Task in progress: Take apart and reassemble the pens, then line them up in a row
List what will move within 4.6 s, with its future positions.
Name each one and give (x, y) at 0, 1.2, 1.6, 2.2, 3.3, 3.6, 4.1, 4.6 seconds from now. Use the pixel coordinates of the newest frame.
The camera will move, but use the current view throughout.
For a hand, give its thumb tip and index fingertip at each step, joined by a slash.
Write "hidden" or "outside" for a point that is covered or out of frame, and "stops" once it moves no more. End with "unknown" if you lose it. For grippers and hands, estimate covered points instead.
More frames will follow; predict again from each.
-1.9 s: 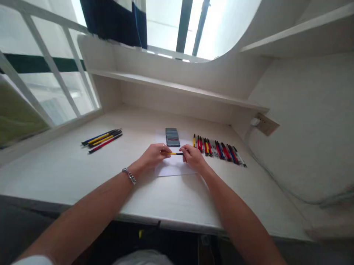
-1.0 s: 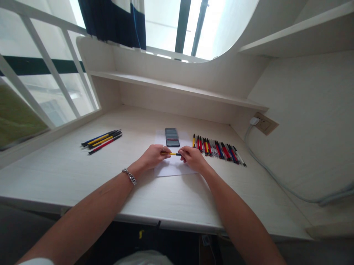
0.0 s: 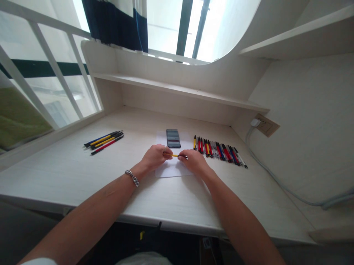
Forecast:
yellow pen with black grip: (175, 156) (210, 145) (208, 146) (182, 152) (182, 149) (179, 151) (197, 141) (249, 156)
left hand: (172, 158)/(173, 155) (170, 150)/(169, 150) (159, 153)/(166, 147) (162, 164)/(167, 150) (169, 151)/(169, 153) (168, 151)/(169, 153) (168, 152)/(168, 147) (166, 154)/(167, 151)
right hand: (179, 158)/(178, 157) (221, 130)/(211, 148) (218, 130)/(206, 145) (171, 151)/(172, 152) (182, 141)/(181, 147) (192, 139)/(186, 146) (200, 144)/(198, 145) (252, 160)/(253, 161)

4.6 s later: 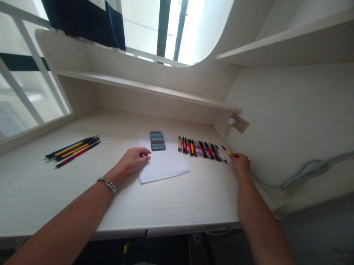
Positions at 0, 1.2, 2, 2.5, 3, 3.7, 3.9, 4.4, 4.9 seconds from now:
red pen barrel: (76, 155) (85, 148) (148, 153) (155, 158) (150, 157) (151, 156) (157, 155) (156, 153) (154, 153)
black pen grip tip: (94, 145) (94, 144) (156, 151) (164, 157) (164, 157) (164, 156) (165, 155) (165, 153) (161, 153)
left hand: (150, 157)/(151, 155) (92, 149)/(91, 150) (148, 153)/(147, 154) (153, 155)/(152, 152) (141, 150)/(143, 149) (144, 151)/(147, 150) (156, 155)/(157, 155) (157, 155)/(158, 154) (155, 155)/(155, 156)
right hand: (230, 156)/(231, 156) (166, 157)/(165, 159) (170, 159)/(168, 159) (175, 154)/(173, 154) (174, 157)/(172, 154) (164, 157)/(164, 157) (165, 156)/(164, 156) (166, 150)/(165, 157) (161, 154)/(161, 156)

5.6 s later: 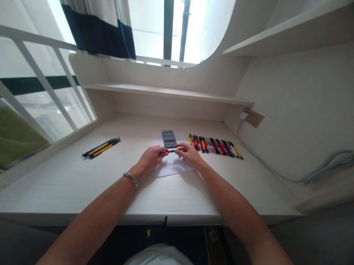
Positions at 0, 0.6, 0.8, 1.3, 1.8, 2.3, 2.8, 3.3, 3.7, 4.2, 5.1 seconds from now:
red pen barrel: (168, 152) (167, 153) (167, 153) (166, 151) (161, 150) (162, 151) (160, 151) (163, 151) (158, 148) (160, 149) (164, 152)
thin pen ink refill: hidden hidden hidden hidden (169, 148) (170, 149) (169, 150) (171, 153) stops
left hand: (168, 154)/(170, 153) (167, 154)/(171, 151) (168, 154)/(170, 150) (165, 152)/(169, 152) (159, 153)/(165, 151) (160, 155)/(165, 152) (158, 154)/(163, 153) (161, 155)/(167, 153) (160, 149)/(161, 149) (168, 152)/(173, 152) (164, 153)/(167, 153)
right hand: (174, 151)/(175, 149) (175, 150)/(175, 156) (174, 153)/(173, 150) (178, 152)/(176, 151) (177, 151)/(174, 151) (177, 150)/(173, 151) (179, 153)/(176, 152) (177, 150)/(173, 151) (182, 154)/(179, 155) (173, 148)/(170, 153) (177, 154)/(177, 155)

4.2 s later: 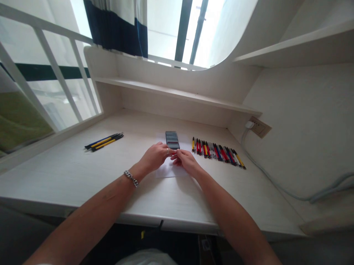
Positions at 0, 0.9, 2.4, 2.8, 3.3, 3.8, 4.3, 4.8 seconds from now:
red pen barrel: (163, 150) (166, 153) (176, 155) (175, 160) (174, 161) (174, 156) (168, 148) (171, 152)
left hand: (171, 153)/(176, 153) (166, 153)/(169, 154) (171, 157)/(172, 156) (166, 153)/(166, 153) (164, 152)/(164, 153) (174, 159)/(175, 157) (170, 152)/(169, 152) (171, 156)/(172, 155)
right hand: (176, 149)/(172, 154) (179, 156)/(179, 158) (181, 156)/(180, 156) (188, 153)/(186, 154) (183, 160)/(182, 157) (178, 156)/(177, 154) (177, 157)/(175, 157) (180, 149)/(178, 149)

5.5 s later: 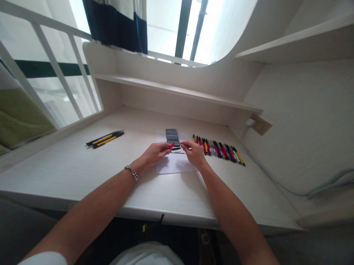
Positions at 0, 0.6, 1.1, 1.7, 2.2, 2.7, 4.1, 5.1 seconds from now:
thin pen ink refill: (178, 152) (183, 146) (183, 145) (178, 148) (176, 143) (176, 146) (177, 148) (174, 146)
small pen spring: (177, 152) (177, 152) (177, 152) (177, 152) (178, 151) (185, 143) hidden hidden
right hand: (181, 146)/(179, 144) (186, 148)/(183, 149) (188, 147)/(184, 146) (178, 149)/(177, 144) (178, 152)/(177, 152) (188, 143)/(186, 143) (182, 147)/(178, 148) (182, 148)/(179, 148)

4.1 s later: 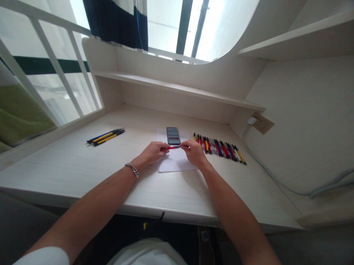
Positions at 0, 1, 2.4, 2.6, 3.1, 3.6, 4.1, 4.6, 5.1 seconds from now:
black pen grip tip: (182, 146) (182, 146) (189, 145) (189, 146) (184, 148) stops
right hand: (183, 146)/(179, 147) (183, 146)/(180, 147) (189, 147)/(186, 145) (189, 147)/(185, 145) (183, 150)/(179, 149) (181, 150)/(179, 150) (180, 151)/(181, 148) (180, 151)/(180, 148) (181, 150)/(179, 151)

